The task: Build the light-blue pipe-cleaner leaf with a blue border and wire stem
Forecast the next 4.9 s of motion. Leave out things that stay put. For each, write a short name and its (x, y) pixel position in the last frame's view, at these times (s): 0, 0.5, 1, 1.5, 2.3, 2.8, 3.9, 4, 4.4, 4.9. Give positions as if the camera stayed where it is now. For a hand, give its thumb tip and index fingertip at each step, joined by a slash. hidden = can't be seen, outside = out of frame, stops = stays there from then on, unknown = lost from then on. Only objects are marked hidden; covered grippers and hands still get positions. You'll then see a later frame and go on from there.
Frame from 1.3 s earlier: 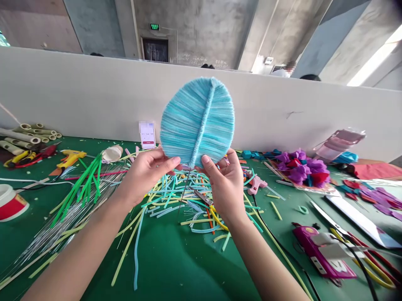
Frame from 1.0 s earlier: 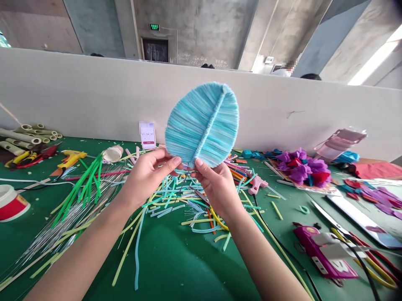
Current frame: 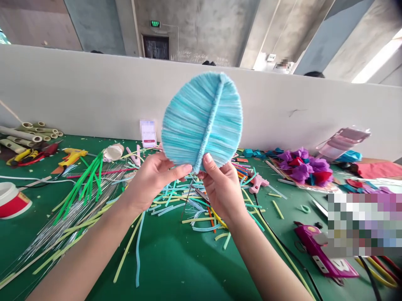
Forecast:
light-blue pipe-cleaner leaf with wire stem: (202, 120) (201, 120) (209, 122) (208, 122) (216, 120) (217, 115) (198, 105) (192, 103) (228, 126) (176, 128)
left hand: (192, 167)/(192, 161) (192, 164)/(191, 164) (203, 177)/(201, 178) (204, 175)/(199, 178) (206, 178)/(200, 177) (207, 176)/(202, 177) (191, 156)/(189, 158) (184, 150)/(186, 152) (195, 162)/(193, 159) (189, 156)/(187, 155)
right hand: (205, 155)/(204, 158) (204, 155)/(204, 159) (206, 155)/(204, 162) (199, 159)/(198, 165) (202, 159)/(201, 164) (201, 163)/(199, 172) (203, 153)/(204, 153) (208, 152)/(213, 149) (192, 165)/(199, 158) (194, 161)/(196, 161)

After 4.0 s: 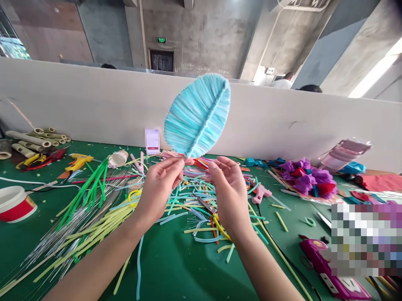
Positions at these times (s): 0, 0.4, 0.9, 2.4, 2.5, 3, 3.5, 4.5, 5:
light-blue pipe-cleaner leaf with wire stem: (197, 116) (231, 139) (182, 139) (175, 140) (177, 142) (181, 145) (180, 144) (172, 137) (169, 136)
left hand: (189, 160)/(191, 161) (200, 171)/(197, 168) (194, 166)/(192, 165) (194, 171)/(191, 173) (196, 172)/(193, 173) (197, 173)/(194, 180) (198, 174)/(196, 183) (199, 177)/(195, 181) (195, 175)/(190, 185)
right hand: (212, 162)/(217, 159) (196, 175)/(203, 167) (199, 171)/(200, 170) (202, 171)/(199, 177) (202, 172)/(200, 178) (202, 174)/(201, 181) (202, 177)/(205, 179) stops

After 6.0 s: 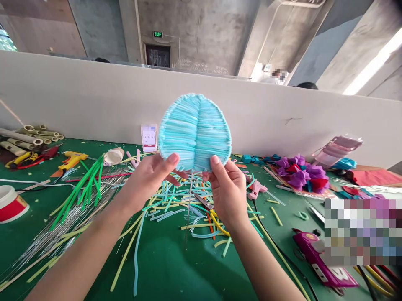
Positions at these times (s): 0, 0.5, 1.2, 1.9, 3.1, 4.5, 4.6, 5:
light-blue pipe-cleaner leaf with wire stem: (195, 134) (196, 137) (194, 143) (189, 147) (182, 164) (187, 175) (188, 175) (185, 181)
left hand: (185, 159)/(188, 163) (184, 162)/(182, 167) (183, 159)/(177, 171) (172, 156)/(172, 154) (165, 148)/(169, 153) (176, 157)/(180, 159) (171, 151)/(178, 155) (178, 160)/(175, 163)
right hand: (214, 157)/(209, 165) (212, 158)/(207, 166) (205, 159)/(199, 160) (212, 154)/(206, 156) (199, 162)/(197, 162) (208, 156)/(202, 160) (209, 155)/(202, 160) (203, 158)/(194, 160)

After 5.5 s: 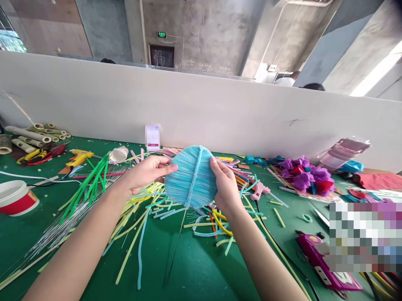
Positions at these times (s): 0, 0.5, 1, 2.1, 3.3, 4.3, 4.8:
light-blue pipe-cleaner leaf with wire stem: (191, 177) (191, 199) (191, 203) (188, 204) (193, 190) (185, 202) (185, 199)
left hand: (182, 166)/(184, 167) (189, 168)/(187, 169) (193, 171)/(189, 173) (196, 180)/(193, 185) (189, 170)/(192, 171) (197, 169)/(194, 170) (193, 172)/(189, 175)
right hand: (213, 156)/(203, 157) (198, 164)/(192, 169) (195, 166)/(193, 172) (196, 169)/(195, 174) (200, 167)/(198, 169) (196, 165)/(197, 175) (192, 170)/(194, 174)

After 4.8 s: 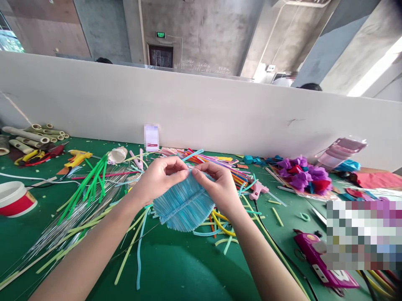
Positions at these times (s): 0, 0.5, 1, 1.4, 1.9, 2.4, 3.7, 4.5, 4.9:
light-blue pipe-cleaner leaf with wire stem: (184, 199) (185, 197) (186, 192) (187, 193) (182, 198) (180, 203) (191, 182) (192, 195) (198, 192)
left hand: (192, 172)/(188, 174) (189, 168)/(189, 168) (180, 166)/(178, 168) (181, 166)/(177, 168) (188, 169)/(186, 167) (190, 174)/(187, 176) (174, 169)/(169, 170) (186, 179)/(182, 187) (178, 178)/(173, 184)
right hand: (191, 170)/(193, 174) (197, 164)/(196, 173) (201, 162)/(201, 167) (203, 161)/(203, 168) (195, 169)/(196, 173) (188, 177)/(191, 179) (209, 157)/(204, 163) (190, 178)/(189, 178) (197, 169)/(196, 173)

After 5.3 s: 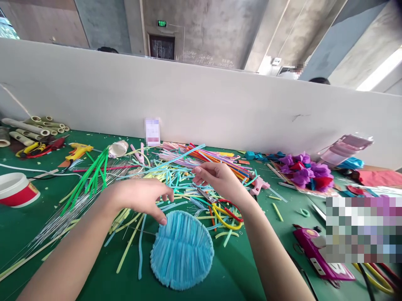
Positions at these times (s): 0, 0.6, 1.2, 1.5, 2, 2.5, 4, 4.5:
light-blue pipe-cleaner leaf with wire stem: (182, 249) (188, 241) (187, 145) (187, 144) (182, 139) (184, 139) (188, 144) (185, 141)
left hand: (166, 223)/(172, 203) (188, 217)/(182, 209) (168, 140)/(160, 142) (187, 155)/(180, 140) (183, 150)/(177, 135) (185, 152)/(178, 137) (185, 157)/(180, 143) (184, 153)/(176, 133)
right hand: (194, 168)/(193, 177) (194, 170)/(193, 176) (209, 154)/(206, 163) (215, 149)/(209, 158) (209, 154)/(208, 162) (216, 150)/(212, 158) (222, 148)/(217, 154) (222, 147)/(216, 153)

